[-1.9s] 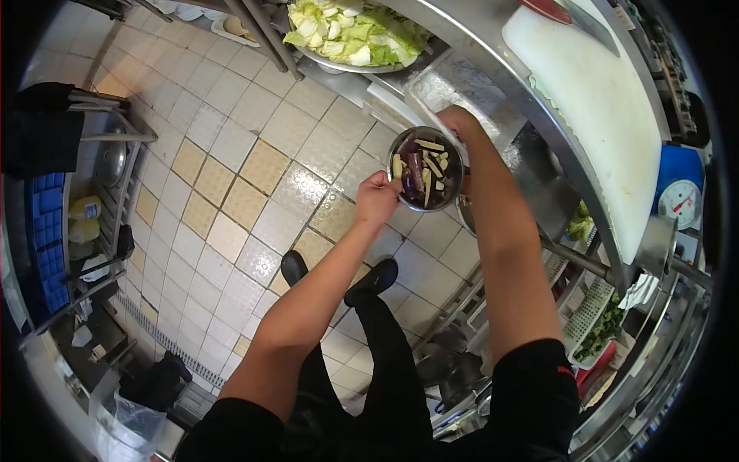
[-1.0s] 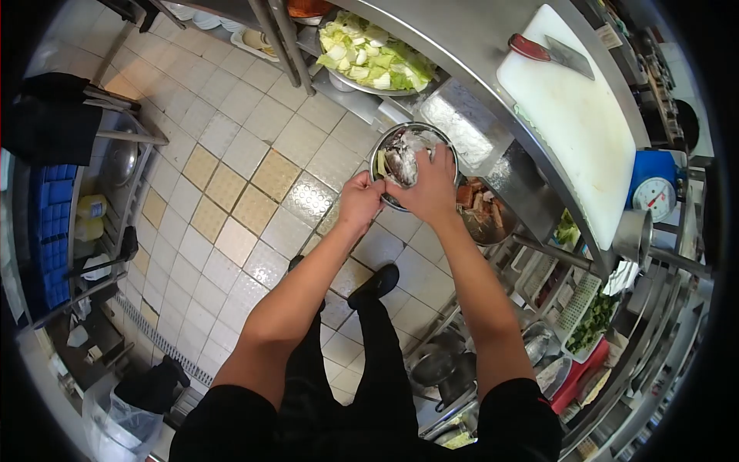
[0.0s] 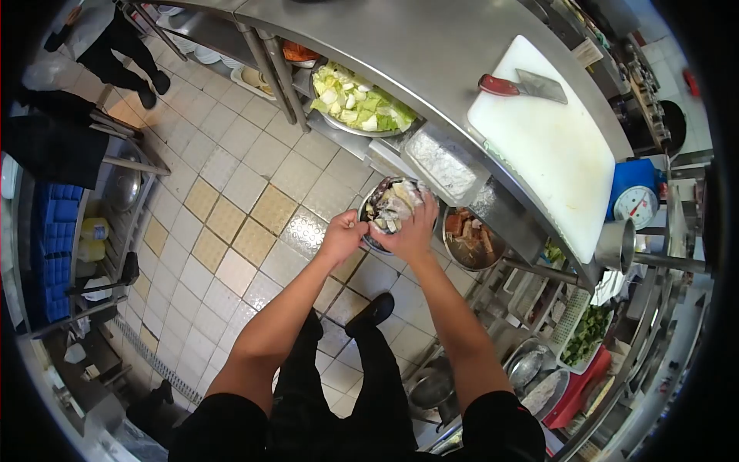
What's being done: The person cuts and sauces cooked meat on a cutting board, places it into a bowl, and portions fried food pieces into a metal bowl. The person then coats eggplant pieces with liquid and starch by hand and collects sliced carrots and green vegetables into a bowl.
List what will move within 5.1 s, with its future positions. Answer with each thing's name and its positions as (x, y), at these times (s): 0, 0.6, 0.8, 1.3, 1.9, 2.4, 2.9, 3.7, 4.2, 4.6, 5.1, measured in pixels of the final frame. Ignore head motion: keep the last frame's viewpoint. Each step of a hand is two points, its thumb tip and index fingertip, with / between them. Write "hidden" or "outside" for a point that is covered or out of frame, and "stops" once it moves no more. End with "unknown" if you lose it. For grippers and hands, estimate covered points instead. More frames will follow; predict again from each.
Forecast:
small steel bowl of eggplant pieces: (395, 215) (382, 207) (383, 209) (405, 200) (404, 206) (410, 208) (414, 206) (378, 213) (125, 136) (63, 47) hidden
left hand: (366, 223)/(368, 223) (350, 226)/(347, 229) (353, 232)/(352, 234) (375, 221)/(373, 221) (376, 224)/(376, 223) (378, 218)/(381, 218) (375, 220)/(376, 221) (345, 234)/(350, 231) (194, 182)/(196, 175) (108, 92)/(107, 89) (95, 39)/(96, 37)
right hand: (376, 224)/(390, 196) (432, 151)/(445, 151) (415, 160)/(431, 160) (397, 189)/(405, 176) (390, 218)/(404, 195) (379, 217)/(396, 194) (400, 208)/(405, 194) (384, 243)/(381, 208) (172, 170)/(190, 135) (95, 72)/(111, 53) (91, 27)/(102, 17)

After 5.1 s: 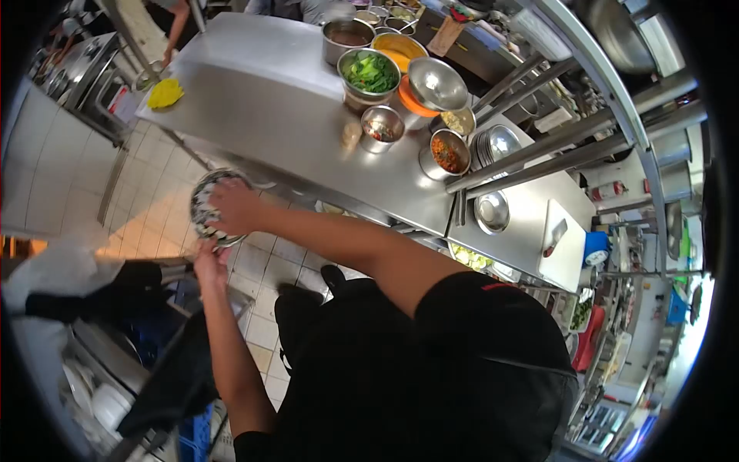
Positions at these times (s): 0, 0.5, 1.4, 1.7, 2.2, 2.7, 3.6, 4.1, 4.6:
small steel bowl of eggplant pieces: (223, 208) (90, 125) (60, 76) (63, 75) (61, 73) hidden hidden hidden hidden
steel mixing bowl: hidden hidden hidden hidden hidden hidden hidden (561, 185) (495, 150)
paper order ticket: hidden hidden hidden hidden hidden hidden (585, 106) (568, 87) hidden
left hand: (214, 238)/(210, 232) (115, 157)/(117, 153) (69, 86)/(70, 87) (71, 83)/(71, 85) (96, 111)/(97, 113) (131, 86)/(134, 92) (594, 81)/(588, 89) (553, 217)/(549, 214) (505, 140)/(501, 137)
right hand: (212, 228)/(212, 203) (101, 140)/(103, 122) (110, 74)/(113, 74) (111, 83)/(114, 85) (111, 112)/(112, 120) (182, 253)/(185, 251) (316, 391)/(310, 386) (472, 420)/(465, 422) (555, 401)/(553, 403)

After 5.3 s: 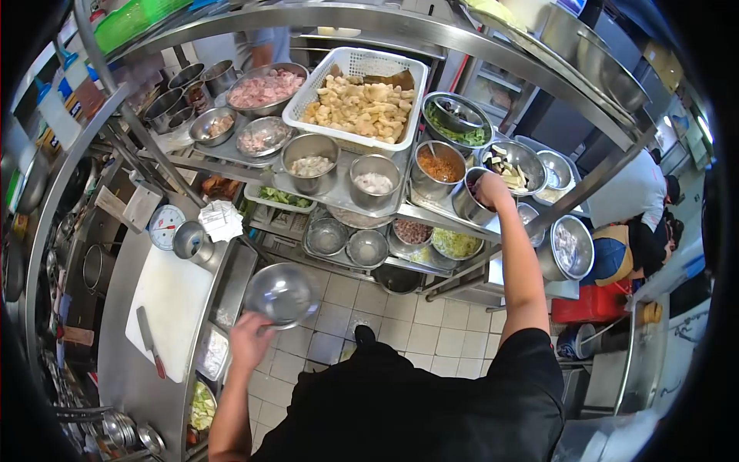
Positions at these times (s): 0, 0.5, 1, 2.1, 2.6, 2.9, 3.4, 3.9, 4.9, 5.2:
steel mixing bowl: (281, 296) (408, 254) (392, 257) (237, 433) (223, 439) (226, 439) (229, 439) (232, 439) outside outside
pinch of dried red chilies: hidden (457, 202) (394, 261) (248, 429) (234, 434) (236, 434) (237, 433) (239, 433) hidden hidden
left hand: (271, 333)/(265, 326) (382, 287)/(383, 278) (372, 297)/(374, 287) (189, 430)/(189, 431) (191, 430)/(190, 431) (188, 428)/(188, 428) (180, 424)/(179, 425) (183, 433)/(182, 432) outside unknown
right hand: (480, 191)/(481, 190) (450, 214)/(448, 207) (449, 204)/(442, 201) (250, 424)/(249, 421) (234, 430)/(233, 426) (236, 430)/(233, 426) (238, 429)/(235, 425) (239, 429)/(237, 424) (225, 454)/(221, 450) outside

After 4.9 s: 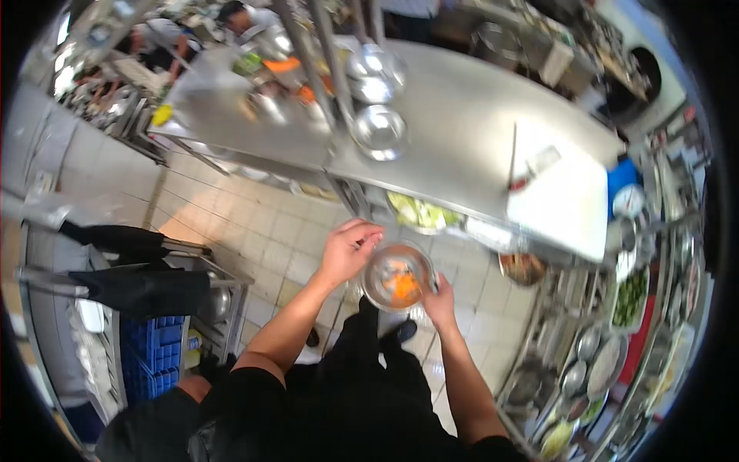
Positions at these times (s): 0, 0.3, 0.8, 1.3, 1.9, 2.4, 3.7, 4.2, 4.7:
steel mixing bowl: (398, 277) (375, 266) (274, 163) (264, 134) (226, 98) (226, 106) (204, 101) (207, 102) (211, 102)
handful of carrot strips: (403, 285) (382, 277) (279, 172) (269, 142) (231, 106) (228, 117) (206, 111) stops
pinch of pale yellow vegetable strips: hidden hidden hidden outside (177, 78) (221, 115) hidden hidden hidden
left hand: (373, 234)/(374, 230) outside outside outside (175, 66)/(185, 61) outside outside unknown
right hand: (423, 283)/(425, 274) (406, 270)/(407, 262) (303, 165)/(318, 157) (293, 127)/(303, 120) (244, 89)/(255, 82) (243, 103)/(251, 94) (217, 94)/(225, 83) unknown

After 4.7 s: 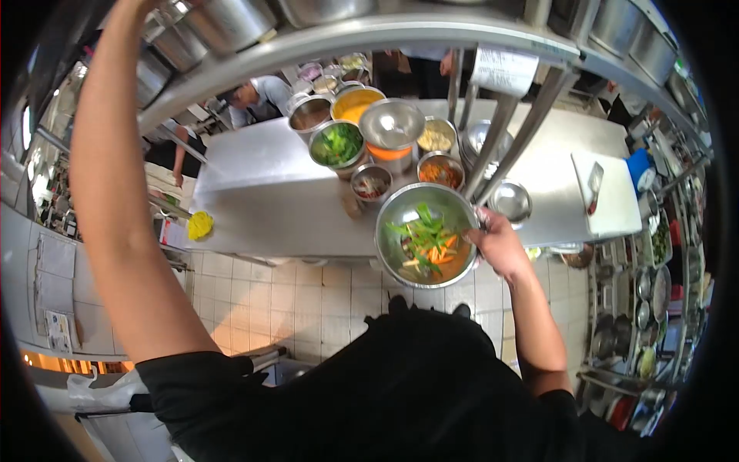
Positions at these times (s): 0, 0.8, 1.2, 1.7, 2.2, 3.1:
steel mixing bowl: (427, 234) (437, 236) (518, 240) (568, 218) (560, 206) hidden
handful of carrot strips: (440, 249) (448, 250) (516, 253) hidden hidden hidden
handful of green pepper slices: (423, 231) (443, 239) (520, 235) hidden hidden hidden
left hand: outside (437, 229)/(452, 213) (496, 223)/(491, 220) (554, 223)/(551, 219) (553, 241)/(546, 230) outside
right hand: (468, 233)/(460, 216) (473, 233)/(467, 219) (546, 243)/(541, 230) (592, 343)/(589, 338) outside outside

